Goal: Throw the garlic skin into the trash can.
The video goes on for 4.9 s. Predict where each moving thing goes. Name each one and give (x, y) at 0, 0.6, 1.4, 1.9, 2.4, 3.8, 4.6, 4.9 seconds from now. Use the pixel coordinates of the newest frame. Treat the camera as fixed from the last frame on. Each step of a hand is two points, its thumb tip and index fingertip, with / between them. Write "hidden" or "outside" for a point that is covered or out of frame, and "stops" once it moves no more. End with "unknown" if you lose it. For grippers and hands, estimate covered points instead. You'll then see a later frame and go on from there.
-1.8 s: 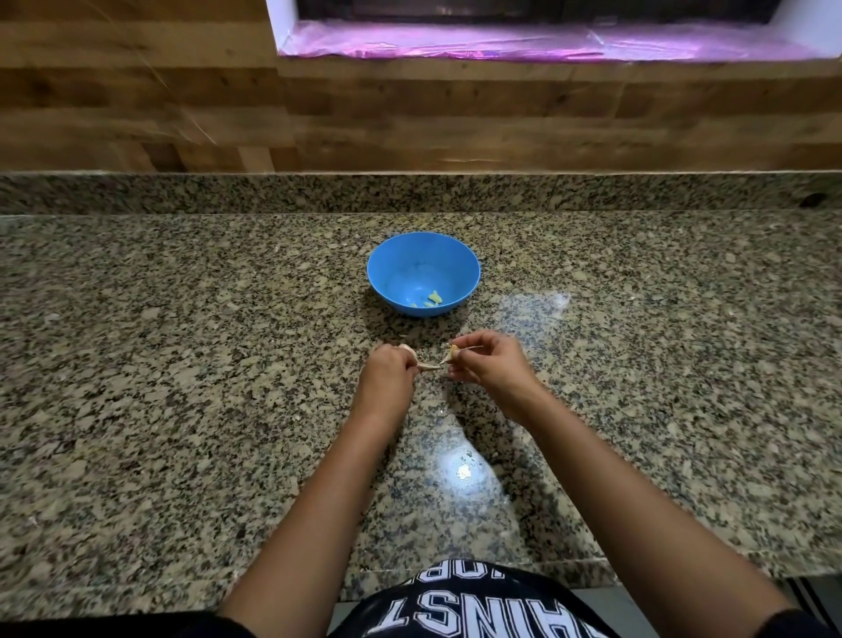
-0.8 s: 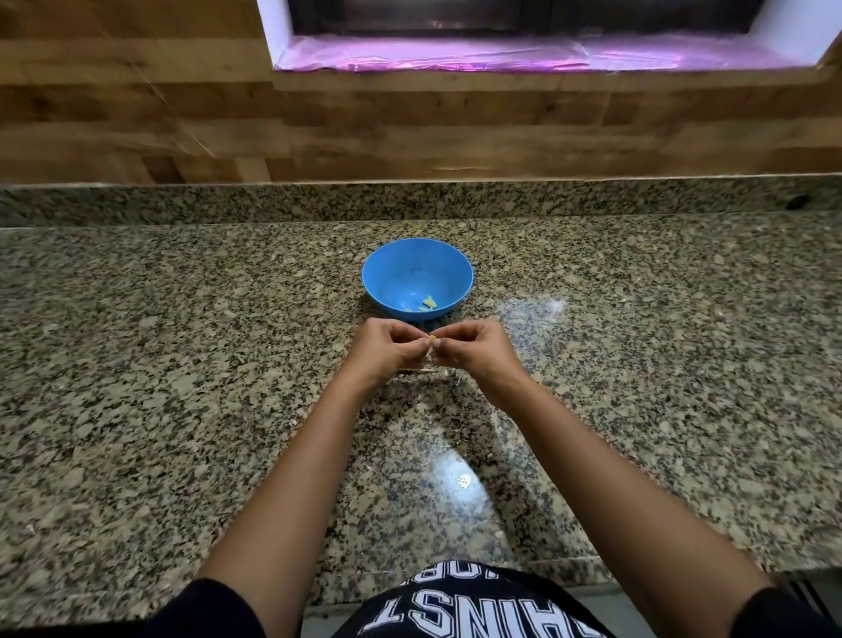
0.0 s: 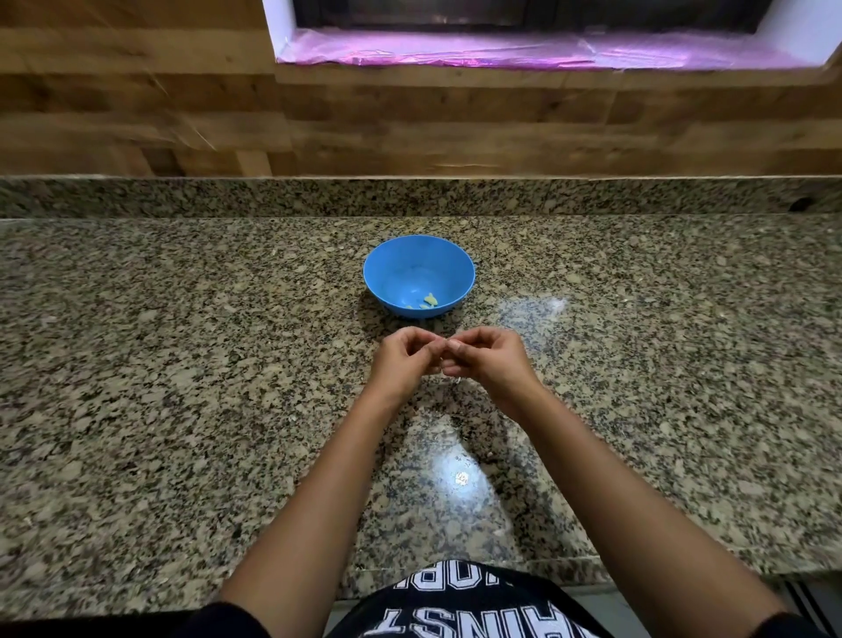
garlic clove: (446, 345) (455, 340) (466, 377) (458, 372) (449, 438) (443, 375) stops
left hand: (444, 341)/(442, 342) (451, 332)/(453, 345) (459, 371)/(463, 374) (457, 370)/(439, 357) (440, 369)/(439, 366) (438, 378)/(442, 374) (440, 374)/(441, 371) (437, 371)/(438, 367)
right hand: (447, 345)/(448, 347) (454, 346)/(461, 346) (471, 376)/(466, 383) (467, 361)/(462, 365) (458, 367)/(449, 361) (442, 378)/(440, 382) (446, 369)/(445, 375) (451, 374)/(450, 375)

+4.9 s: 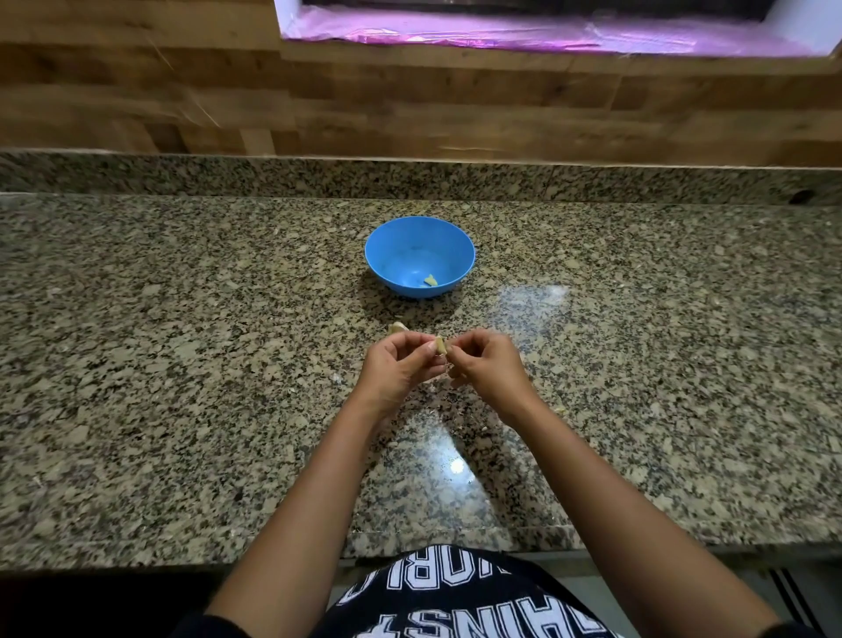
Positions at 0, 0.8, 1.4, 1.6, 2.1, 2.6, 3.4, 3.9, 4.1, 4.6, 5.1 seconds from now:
garlic clove: (441, 346) (453, 336) (455, 331) (455, 331) (463, 346) (460, 346) (467, 341) (463, 348) (464, 350) (465, 347) (461, 353)
left hand: (435, 346)/(436, 343) (449, 338)/(452, 333) (453, 338)/(452, 334) (452, 333)/(447, 333) (430, 342)/(438, 343) (457, 342)/(457, 340) (463, 342)/(464, 339) (459, 342)/(461, 342) (461, 345)/(463, 343) stops
right hand: (449, 350)/(447, 352) (456, 335)/(450, 326) (456, 335)/(445, 331) (456, 335)/(443, 332) (465, 349)/(454, 341) (460, 347)/(462, 345) (472, 352)/(470, 344) (471, 349)/(487, 337) (474, 349)/(493, 336) (467, 343)/(488, 325) (472, 341)/(488, 329)

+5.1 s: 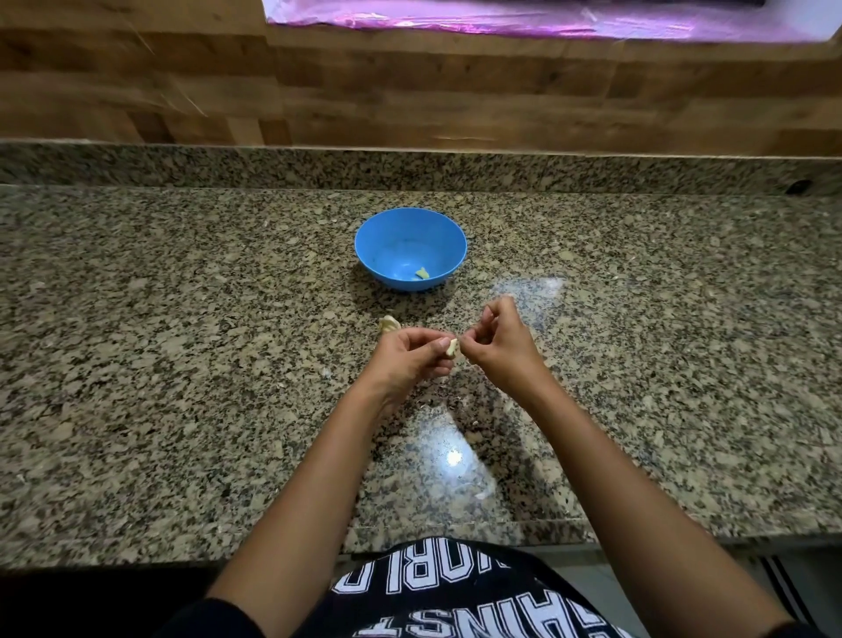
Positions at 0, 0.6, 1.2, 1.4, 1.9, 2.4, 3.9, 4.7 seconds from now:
garlic clove: (451, 347) (447, 341) (458, 335) (460, 332) (459, 338) (464, 330) (471, 334) (469, 340)
left hand: (448, 343)/(454, 341) (442, 341)/(445, 337) (442, 344)/(441, 335) (456, 335)/(456, 329) (455, 337)/(457, 334) (460, 326)/(454, 330) (435, 343)/(447, 341) (448, 334)/(448, 334)
right hand: (462, 335)/(478, 322) (444, 344)/(443, 344) (463, 338)/(464, 334) (457, 339)/(460, 328) (462, 339)/(460, 332) (465, 332)/(460, 321) (480, 329)/(474, 323) (476, 339)/(473, 338)

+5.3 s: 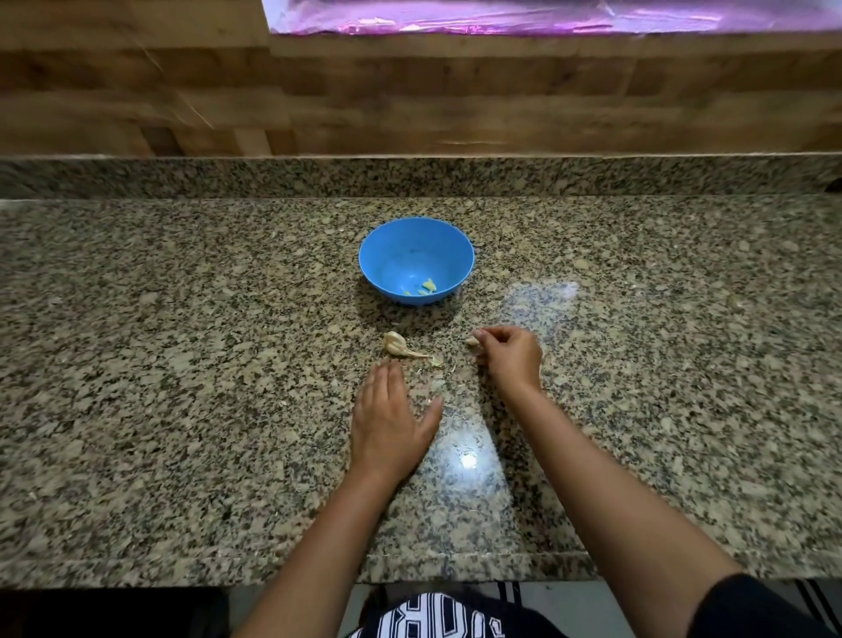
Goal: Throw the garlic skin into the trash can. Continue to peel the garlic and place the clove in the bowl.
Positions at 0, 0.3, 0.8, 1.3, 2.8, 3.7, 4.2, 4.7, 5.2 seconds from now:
papery garlic skin scraps: (437, 379) (437, 379) (404, 375) (450, 404) (193, 481) outside hidden hidden hidden
left hand: (438, 393)/(392, 357) (452, 392)/(402, 349) (396, 381)/(398, 356) (461, 459)/(409, 374) (161, 494)/(147, 487) outside unknown
right hand: (481, 331)/(477, 333) (485, 353)/(483, 349) (404, 389)/(408, 354) (457, 400)/(447, 392) (199, 483)/(184, 475) outside unknown

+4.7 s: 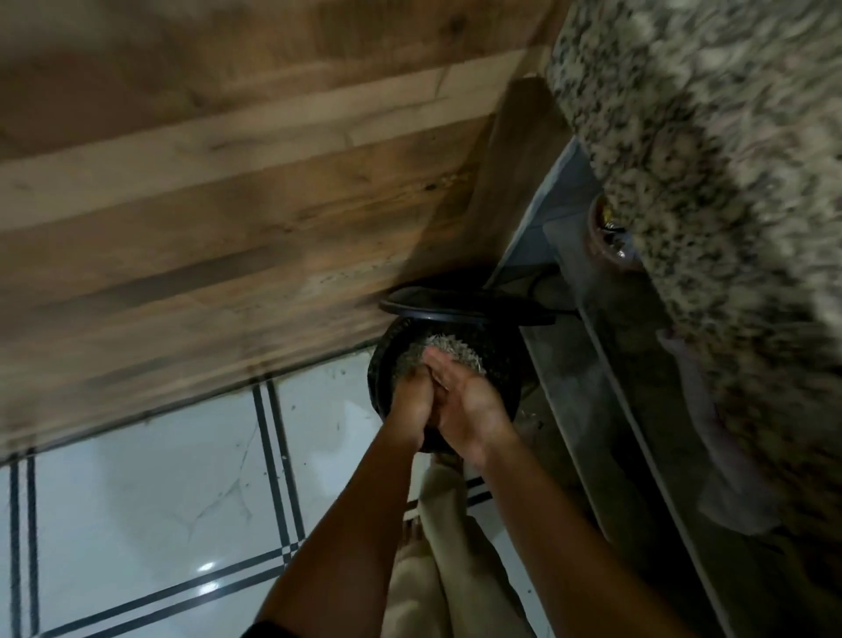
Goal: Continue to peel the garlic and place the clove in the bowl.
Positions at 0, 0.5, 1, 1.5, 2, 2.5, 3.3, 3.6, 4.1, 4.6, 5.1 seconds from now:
left hand: (423, 362)/(438, 367) (830, 280)/outside unknown
right hand: (442, 356)/(421, 347) outside unknown

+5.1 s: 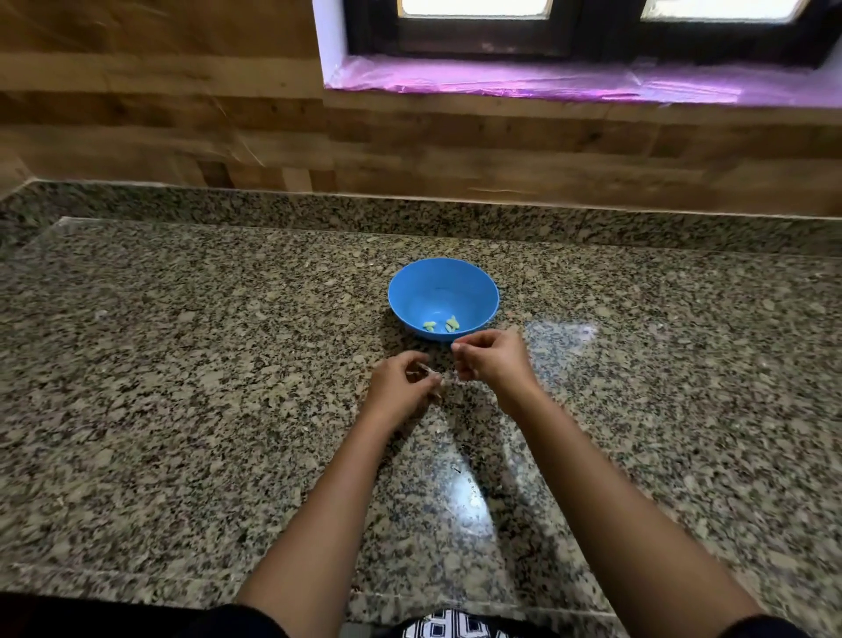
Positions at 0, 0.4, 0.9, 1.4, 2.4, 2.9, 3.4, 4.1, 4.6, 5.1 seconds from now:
garlic bulb with stem: (420, 374) (439, 386) (444, 372) (432, 369) (425, 378) stops
garlic clove with long papery tip: hidden hidden hidden (469, 365) (491, 409) (497, 414) (491, 416) (489, 384) (488, 385) (491, 411)
left hand: (439, 373)/(427, 357) (443, 391)/(442, 377) (445, 373)/(445, 366) (439, 367)/(434, 357) (476, 445)/(449, 399) (471, 436)/(457, 403) (487, 392)/(483, 414) (486, 371)/(494, 392) (479, 370)/(486, 395) (453, 378)/(461, 402)
right hand: (455, 346)/(455, 350) (443, 383)/(443, 385) (446, 370)/(445, 370) (463, 369)/(464, 372) (493, 409)/(489, 408) (496, 419)/(498, 418) (489, 422)/(495, 413) (487, 387)/(483, 402) (483, 385)/(481, 407) (508, 421)/(488, 419)

